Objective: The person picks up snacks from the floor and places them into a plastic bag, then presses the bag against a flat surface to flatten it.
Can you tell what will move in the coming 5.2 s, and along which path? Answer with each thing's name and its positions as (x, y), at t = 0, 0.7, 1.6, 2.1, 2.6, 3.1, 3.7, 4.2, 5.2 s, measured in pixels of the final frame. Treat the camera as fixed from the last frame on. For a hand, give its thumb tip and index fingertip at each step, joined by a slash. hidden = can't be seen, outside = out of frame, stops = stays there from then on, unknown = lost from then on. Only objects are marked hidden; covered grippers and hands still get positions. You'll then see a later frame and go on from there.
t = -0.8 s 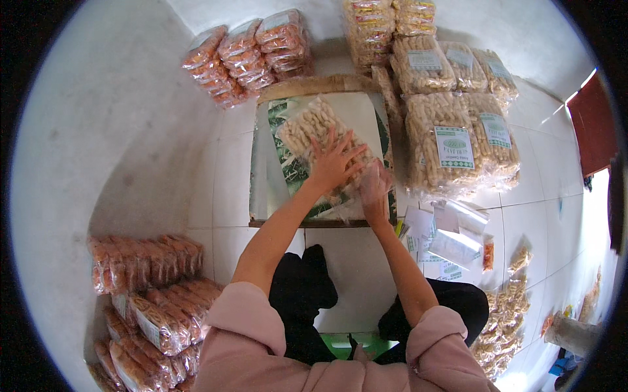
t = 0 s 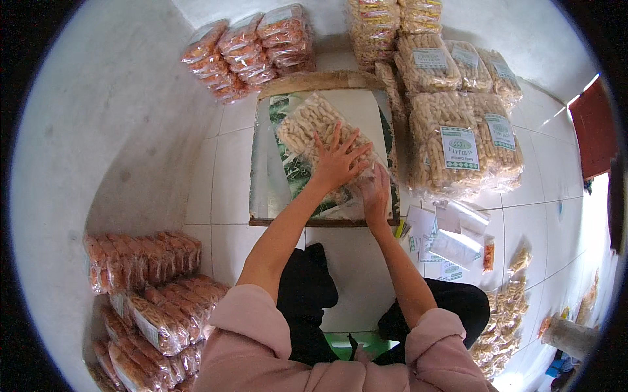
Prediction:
clear plastic bag of pale twisted snacks: (327, 147) (330, 143) (328, 141) (327, 140) (326, 141) (328, 141) (328, 139) (317, 138) (327, 141)
left hand: (368, 164)/(371, 145) (326, 171)/(314, 169) (334, 172)/(312, 162) (329, 168)/(311, 161) (339, 176)/(311, 170) (344, 177)/(309, 165) (357, 155)/(358, 131) (352, 164)/(361, 148) (416, 226)/(417, 207)
right hand: (365, 180)/(377, 162) (353, 201)/(356, 184) (349, 178)/(353, 172) (355, 187)/(354, 179) (340, 190)/(344, 174) (360, 185)/(362, 178) (349, 184)/(379, 158) (343, 178)/(361, 159) (471, 239)/(471, 235)

